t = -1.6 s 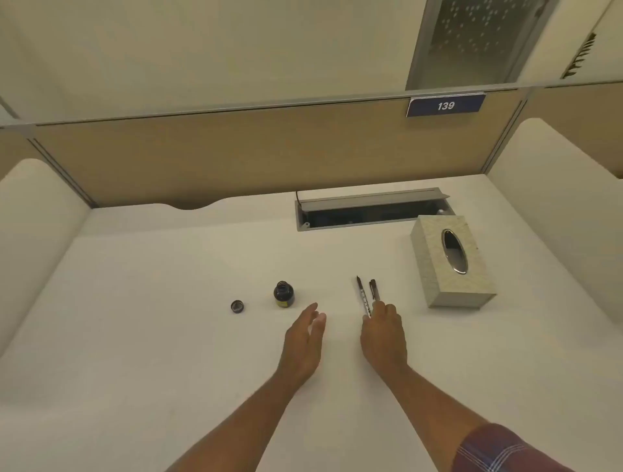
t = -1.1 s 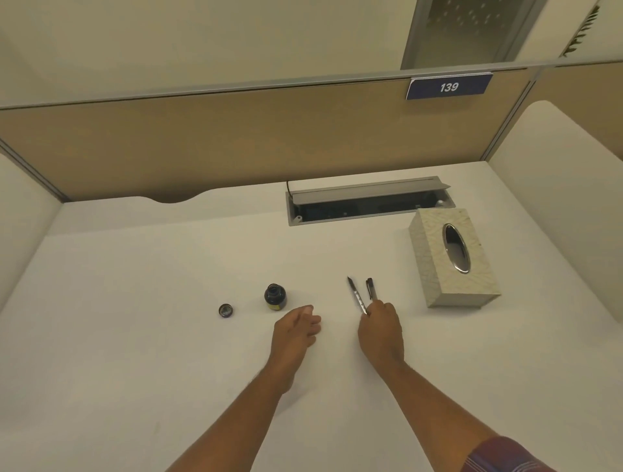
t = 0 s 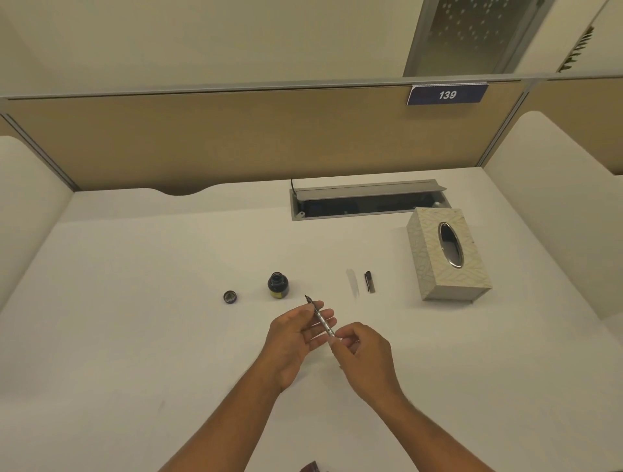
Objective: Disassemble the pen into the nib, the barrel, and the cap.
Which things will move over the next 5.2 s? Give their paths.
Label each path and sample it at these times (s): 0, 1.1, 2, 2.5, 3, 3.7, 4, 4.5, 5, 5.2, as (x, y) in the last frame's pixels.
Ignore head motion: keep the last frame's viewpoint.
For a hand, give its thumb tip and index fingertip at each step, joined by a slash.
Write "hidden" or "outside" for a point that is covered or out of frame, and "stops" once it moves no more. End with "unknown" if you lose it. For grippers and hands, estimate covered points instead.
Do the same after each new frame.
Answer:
black pen nib section with red-tipped ink converter: (312, 305) (311, 304) (310, 303) (309, 302) (305, 301) (304, 301) (303, 299) (301, 299) (288, 302) (289, 300)
silver pen barrel: (326, 326) (321, 326) (319, 327) (317, 326) (315, 325) (317, 331) (315, 326) (312, 326) (319, 340) (335, 326)
left hand: (310, 310)/(323, 308) (308, 307)/(322, 305) (306, 306)/(319, 304) (306, 305)/(320, 304) (301, 304)/(316, 302) (301, 302)/(315, 300) (299, 300)/(314, 298) (297, 299)/(311, 297) (277, 291)/(290, 286) (277, 292)/(291, 286)
right hand: (335, 337)/(336, 339) (327, 332)/(321, 343) (324, 337)/(320, 344) (322, 336)/(318, 345) (324, 332)/(315, 349) (324, 335)/(314, 352) (317, 338)/(319, 345) (323, 338)/(315, 346) (327, 355)/(334, 356) (342, 341)/(346, 344)

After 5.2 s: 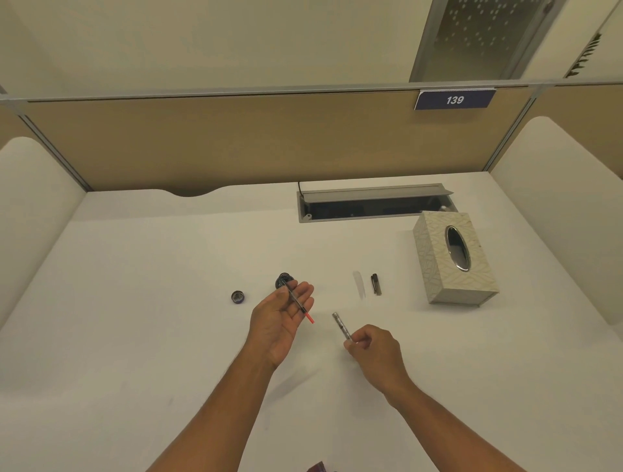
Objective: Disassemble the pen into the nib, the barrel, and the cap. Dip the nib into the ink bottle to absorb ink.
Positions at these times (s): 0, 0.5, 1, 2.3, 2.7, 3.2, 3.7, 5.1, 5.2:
black pen nib section with red-tipped ink converter: (297, 301) (307, 314) (307, 315) (306, 316) (305, 313) (303, 301) (299, 257) (285, 267) (285, 267)
silver pen barrel: (343, 327) (365, 297) (363, 302) (360, 304) (356, 300) (351, 309) stops
left hand: (286, 292)/(299, 286) (299, 304)/(311, 301) (299, 305)/(310, 303) (297, 306)/(309, 303) (295, 303)/(307, 301) (290, 294)/(303, 290) (251, 266)/(260, 262) (281, 273)/(288, 267) (281, 272)/(288, 267)
right hand: (349, 342)/(353, 345) (368, 313)/(369, 316) (369, 315)/(373, 316) (360, 317)/(372, 316) (358, 303)/(364, 310) (317, 312)/(316, 314) (315, 247)/(312, 250) (284, 251)/(288, 254) (285, 250)/(288, 255)

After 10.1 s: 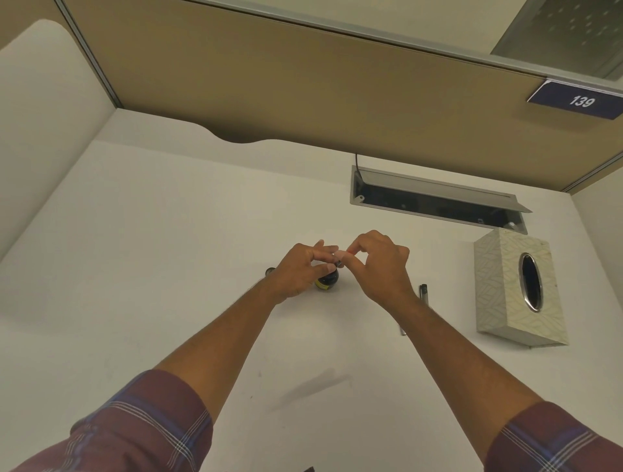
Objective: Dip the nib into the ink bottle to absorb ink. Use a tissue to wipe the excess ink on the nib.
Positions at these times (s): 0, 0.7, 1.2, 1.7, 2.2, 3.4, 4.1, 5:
black pen nib section with red-tipped ink converter: (338, 263) (337, 261) (339, 262) (339, 268) (348, 277) (343, 290) (412, 294) (603, 309)
left hand: (329, 269)/(341, 263) (329, 268)/(341, 262) (331, 268)/(342, 263) (323, 256)/(333, 248) (302, 262)/(308, 263) (339, 288)/(350, 291) (402, 297)/(415, 302) (540, 290)/(538, 279)
right hand: (343, 247)/(348, 252) (346, 250)/(344, 251) (346, 248)/(346, 254) (349, 260)/(348, 263) (360, 285)/(357, 287) (353, 304)/(348, 312) (419, 319)/(414, 317) (597, 335)/(598, 331)

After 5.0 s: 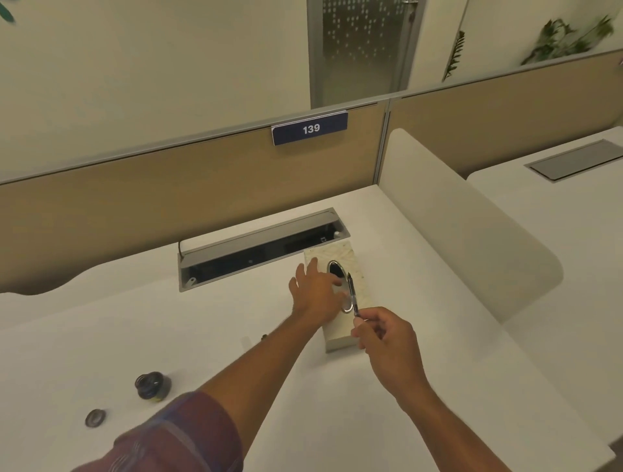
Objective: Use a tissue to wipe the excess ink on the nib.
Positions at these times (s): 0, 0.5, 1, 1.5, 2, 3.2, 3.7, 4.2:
black pen nib section with red-tipped ink converter: (353, 297) (371, 284) (366, 289) (356, 293) (322, 293) (185, 396) (180, 403) (162, 387)
white tissue: hidden hidden (338, 278) (334, 260) (294, 288) (184, 356) (183, 361) (167, 359)
left hand: (343, 292)/(343, 281) (341, 297)/(334, 297) (339, 282)/(339, 280) (323, 260)/(327, 261) (281, 296)/(280, 291) (168, 362)/(177, 349) (169, 366)/(172, 357) (155, 366)/(157, 357)
right hand: (361, 322)/(356, 318) (376, 306)/(372, 302) (371, 312)/(366, 308) (364, 311)/(358, 308) (331, 318)/(326, 312) (192, 404)/(188, 409) (188, 409)/(187, 412) (181, 408)/(175, 411)

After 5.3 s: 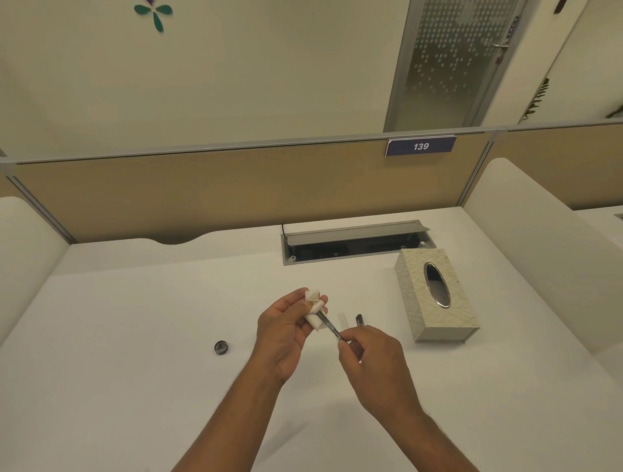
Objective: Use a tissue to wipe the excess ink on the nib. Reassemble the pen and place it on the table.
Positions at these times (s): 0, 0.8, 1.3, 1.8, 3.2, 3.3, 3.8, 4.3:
black pen nib section with red-tipped ink converter: (330, 326) (326, 317) (321, 325) (320, 333) (297, 334) (298, 341) (298, 346) (293, 341)
silver pen barrel: (339, 342) (339, 342) (339, 342) (339, 342) (339, 342) (339, 342) (336, 342) (323, 349)
white tissue: (314, 309) (315, 309) (311, 311) (308, 319) (295, 354) (291, 355) (292, 359) (286, 355)
left hand: (310, 306)/(307, 294) (297, 306)/(297, 285) (299, 300)/(306, 285) (304, 304)/(310, 289) (293, 334)/(305, 334) (290, 336)/(301, 336) (291, 339)/(301, 340) (286, 335)/(295, 335)
right hand: (343, 339)/(338, 339) (339, 333)/(335, 333) (327, 340)/(324, 339) (329, 348)/(326, 352) (310, 352)/(305, 355) (325, 351)/(322, 356) (338, 353)/(344, 353) (336, 365)/(334, 363)

